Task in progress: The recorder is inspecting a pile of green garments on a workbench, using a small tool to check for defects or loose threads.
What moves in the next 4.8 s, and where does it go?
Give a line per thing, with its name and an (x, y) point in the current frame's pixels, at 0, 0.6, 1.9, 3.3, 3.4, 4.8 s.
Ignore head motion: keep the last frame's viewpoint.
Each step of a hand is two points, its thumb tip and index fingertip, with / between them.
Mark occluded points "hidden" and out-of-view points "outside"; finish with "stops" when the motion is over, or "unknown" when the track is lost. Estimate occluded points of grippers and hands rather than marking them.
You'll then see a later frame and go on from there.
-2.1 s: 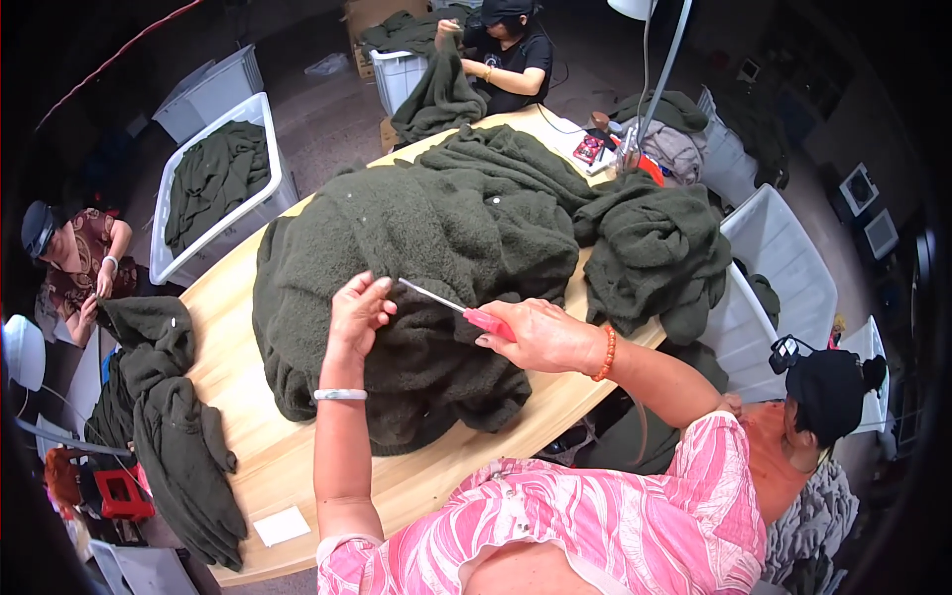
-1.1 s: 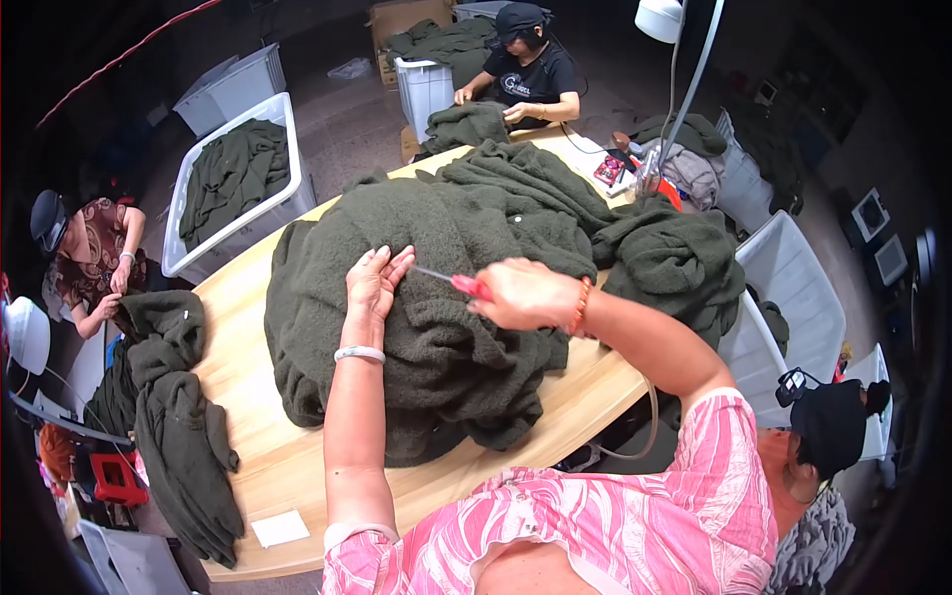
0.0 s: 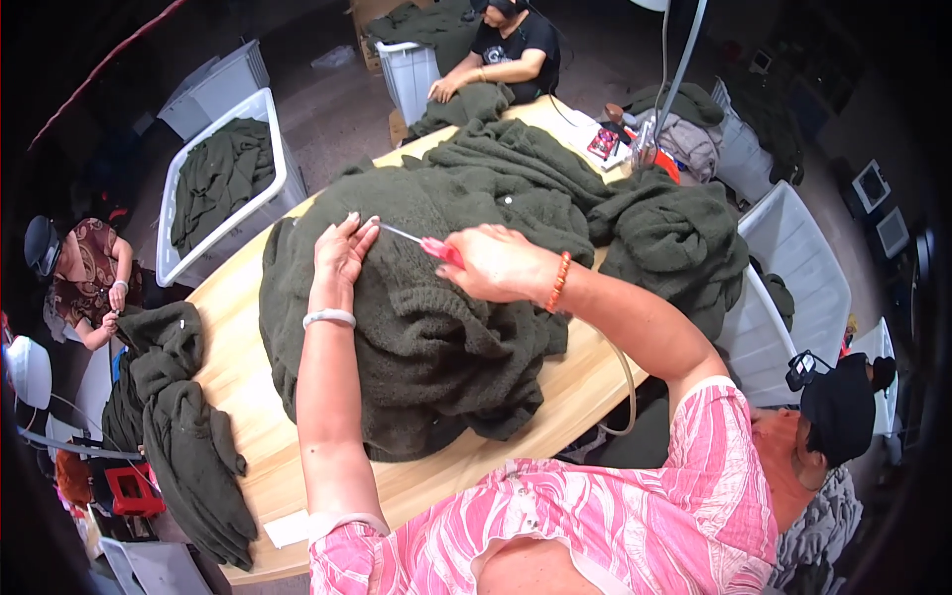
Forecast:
red air blow gun with metal nozzle: (437, 248) (478, 330) (401, 61) (487, 270) (486, 264) (490, 308)
dark green buttoned cardigan: (399, 289) (392, 301) (370, 247) (387, 284) (385, 285) (378, 286)
left hand: (349, 212)/(351, 214) (476, 389)/(473, 368) (447, 298)/(424, 288) (384, 221)/(401, 219) (384, 223)/(400, 220) (362, 236)/(379, 221)
right hand: (447, 271)/(458, 260) (478, 354)/(478, 323) (326, 55)/(331, 37) (488, 298)/(490, 275) (487, 289)/(490, 265) (492, 333)/(491, 309)

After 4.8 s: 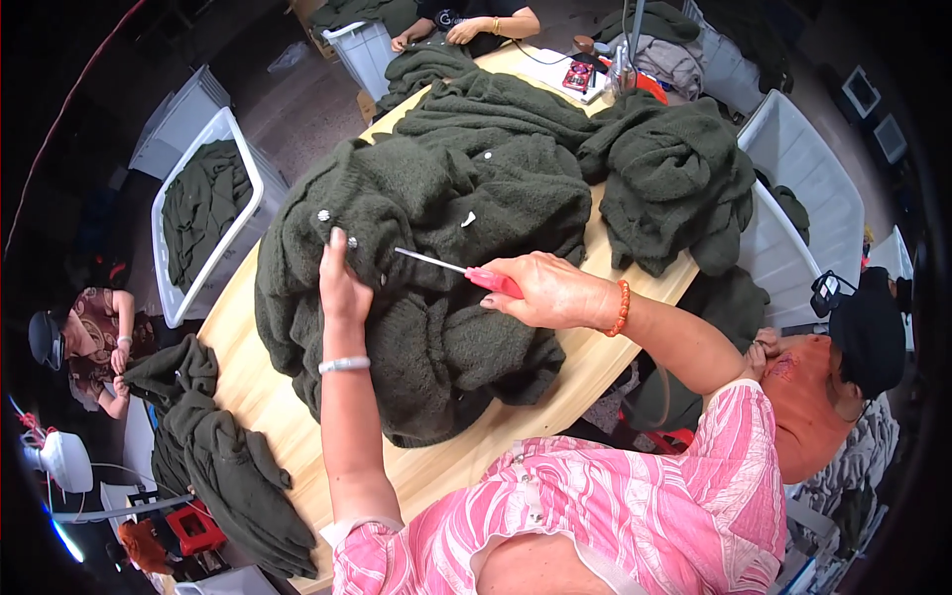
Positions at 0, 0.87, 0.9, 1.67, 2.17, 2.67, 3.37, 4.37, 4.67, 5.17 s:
red air blow gun with metal nozzle: (483, 278) (458, 266) (454, 264) (545, 237) (513, 256) (422, 305) (429, 314) (496, 329) (559, 286) (593, 273)
dark green buttoned cardigan: (372, 275) (374, 270) (374, 269) (376, 251) (208, 294) (202, 568) (261, 484) (259, 476) stops
dark green buttoned cardigan: hidden hidden hidden (428, 305) (428, 305) (428, 305) (428, 305) (428, 305) (428, 305) (398, 241)
left hand: (337, 233)/(352, 214) (362, 254)/(366, 241) (363, 254)/(367, 242) (354, 172)/(325, 170) unknown
right hand: (491, 305)/(486, 279) (470, 286)/(473, 268) (466, 283)/(474, 267) (544, 258)/(534, 232) (509, 280)/(501, 256) (415, 321)/(415, 294) (416, 327)/(420, 294) (508, 351)/(496, 328) (556, 309)/(553, 299) (593, 289)/(592, 278)

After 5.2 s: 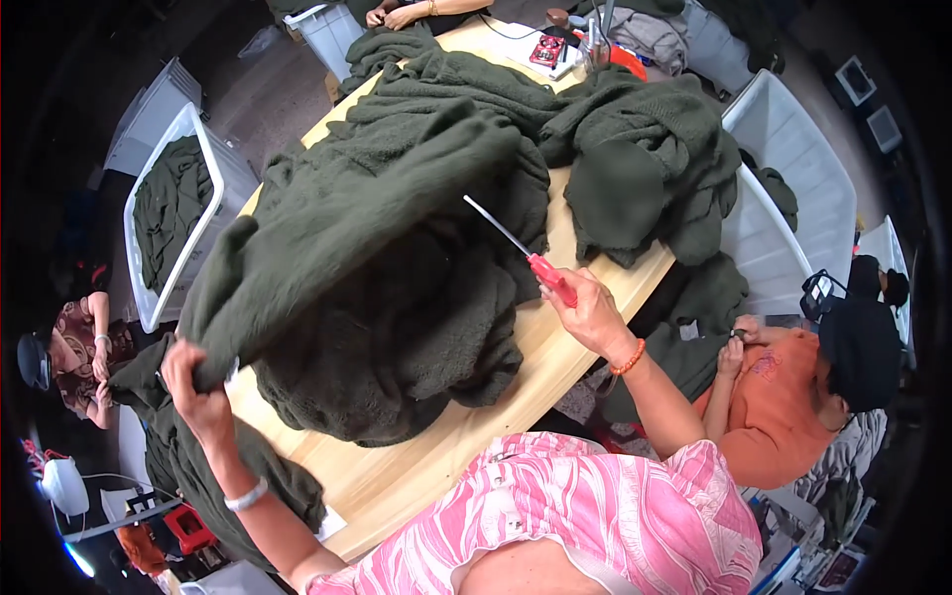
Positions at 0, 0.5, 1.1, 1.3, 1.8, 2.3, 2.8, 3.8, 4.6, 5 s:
red air blow gun with metal nozzle: (547, 274) (522, 278) (525, 298) (549, 308) (514, 360) (529, 368) (561, 373) (570, 385) (542, 374) (539, 374)
dark green buttoned cardigan: (350, 238) (356, 263) (357, 296) (360, 294) stops
left hand: (210, 378)/(203, 354) (275, 347)/(238, 310) (405, 376)/(395, 344) (444, 359)/(438, 333) (470, 362)/(463, 321) (461, 361)/(447, 315) (490, 351)/(493, 326) (497, 334)/(494, 333) (466, 333)/(471, 319) (454, 325)/(455, 307)
right hand: (547, 292)/(547, 279) (531, 295)/(522, 272) (539, 312)/(533, 294) (564, 322)/(558, 305) (540, 372)/(540, 361) (555, 385)/(559, 373) (581, 388)/(580, 371) (586, 401)/(592, 393) (565, 391)/(567, 381) (559, 389)/(563, 382)

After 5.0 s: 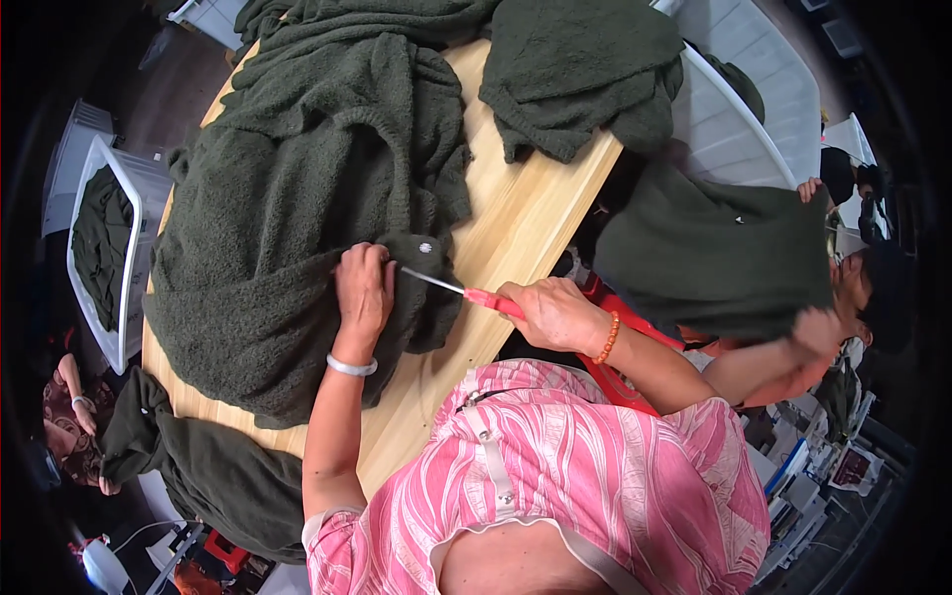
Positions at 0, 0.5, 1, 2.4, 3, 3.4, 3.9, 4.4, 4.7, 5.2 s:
red air blow gun with metal nozzle: (485, 299) (460, 302) (465, 306) (377, 163) (511, 257) (469, 189) (405, 161) (530, 170) (555, 193) (555, 204)
dark green buttoned cardigan: (290, 260) (292, 259) (286, 257) (285, 256) (285, 254) (283, 250) (280, 254) (295, 235) (302, 237) (302, 226)
left hand: (384, 266)/(379, 246) (356, 275)/(360, 252) (360, 263)/(356, 243) (385, 212)/(383, 218) (380, 197)/(371, 190) (312, 129)/(316, 132) (321, 152)/(324, 152) (440, 253)/(425, 194) (384, 279)/(376, 259) (413, 173)/(416, 169)
right hand: (511, 312)/(515, 303) (495, 317)/(496, 306) (494, 318)/(493, 303) (409, 184)/(417, 170) (520, 277)/(522, 258) (485, 206)/(485, 189) (427, 185)/(437, 177) (533, 192)/(541, 184) (559, 211)/(564, 203) (560, 219)/(563, 210)

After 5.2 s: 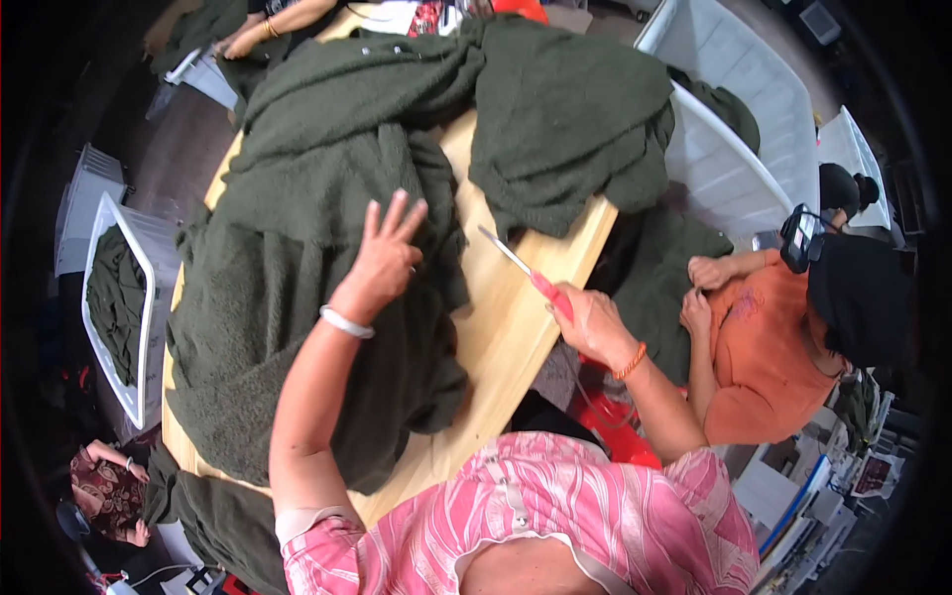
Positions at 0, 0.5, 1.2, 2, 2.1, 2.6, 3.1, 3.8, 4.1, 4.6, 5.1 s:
red air blow gun with metal nozzle: (547, 290) (536, 297) (568, 318) (397, 301) (356, 327) (355, 350) (411, 323) (443, 299) (431, 288) (434, 318) (432, 357)
dark green buttoned cardigan: (305, 327) (315, 335) (311, 332) (219, 529) outside outside (232, 551) stops
dark green buttoned cardigan: hidden hidden hidden hidden (299, 389) (299, 389) (299, 389) (251, 412) (275, 392) (325, 440) (359, 450)
left hand: (407, 267)/(410, 263) (341, 278)/(347, 248) (383, 251)/(385, 222) unknown
right hand: (553, 306)/(556, 295) (541, 317)/(545, 305) (572, 333)/(577, 329) (408, 327)/(400, 312) (368, 347)/(359, 334) (361, 371)/(351, 348) (417, 346)/(417, 329) (452, 318)/(454, 303) (444, 307)/(440, 291) (441, 336)/(439, 322) (439, 377)/(433, 360)

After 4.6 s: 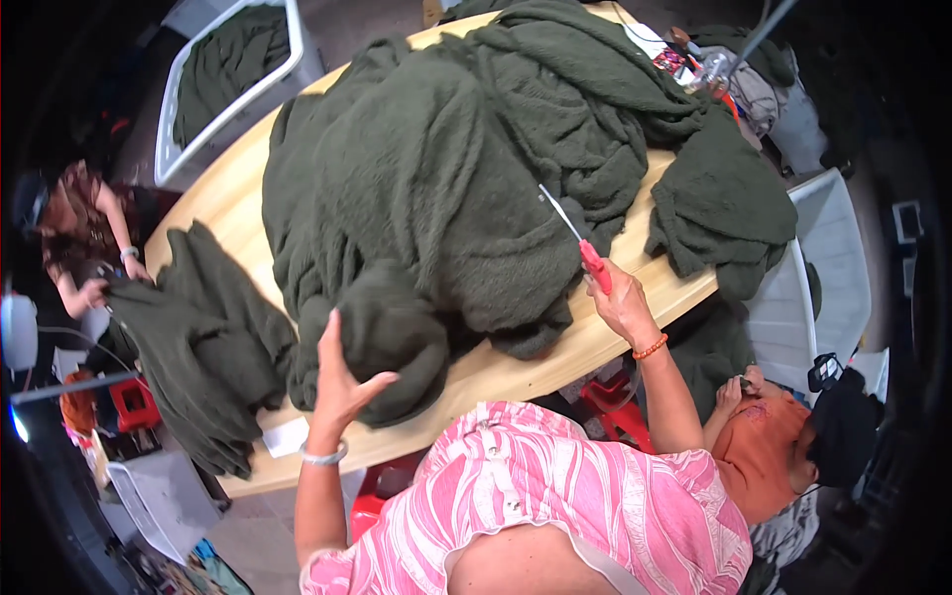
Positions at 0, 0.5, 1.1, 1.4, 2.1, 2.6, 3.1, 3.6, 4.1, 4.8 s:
red air blow gun with metal nozzle: (593, 262) (585, 287) (493, 332) (509, 352) (559, 140) (489, 198) (533, 289) (477, 286) (430, 283) (433, 278)
dark green buttoned cardigan: (379, 305) (377, 340) (362, 353) (378, 339) (372, 267) (266, 368) (363, 329) (380, 290) (385, 292) (378, 298)
dark green knit garment: (491, 231) (491, 231) (491, 231) (491, 231) (520, 200) (522, 165) stops
left hand: (387, 380)/(332, 317) (346, 430)/(343, 411) (343, 358)/(337, 345) (448, 349)/(447, 361) (269, 334)/(279, 311) (170, 434)/(155, 400) (215, 196)/(226, 176) (358, 222)/(341, 216) (349, 212)/(357, 210) (332, 222)/(331, 212)
right hand: (591, 279)/(592, 268) (579, 306)/(578, 291) (502, 349)/(496, 331) (520, 365)/(516, 353) (548, 162)/(565, 131) (500, 227)/(473, 194) (547, 317)/(513, 289) (491, 307)/(476, 276) (447, 304)/(443, 280) (454, 293)/(437, 268)

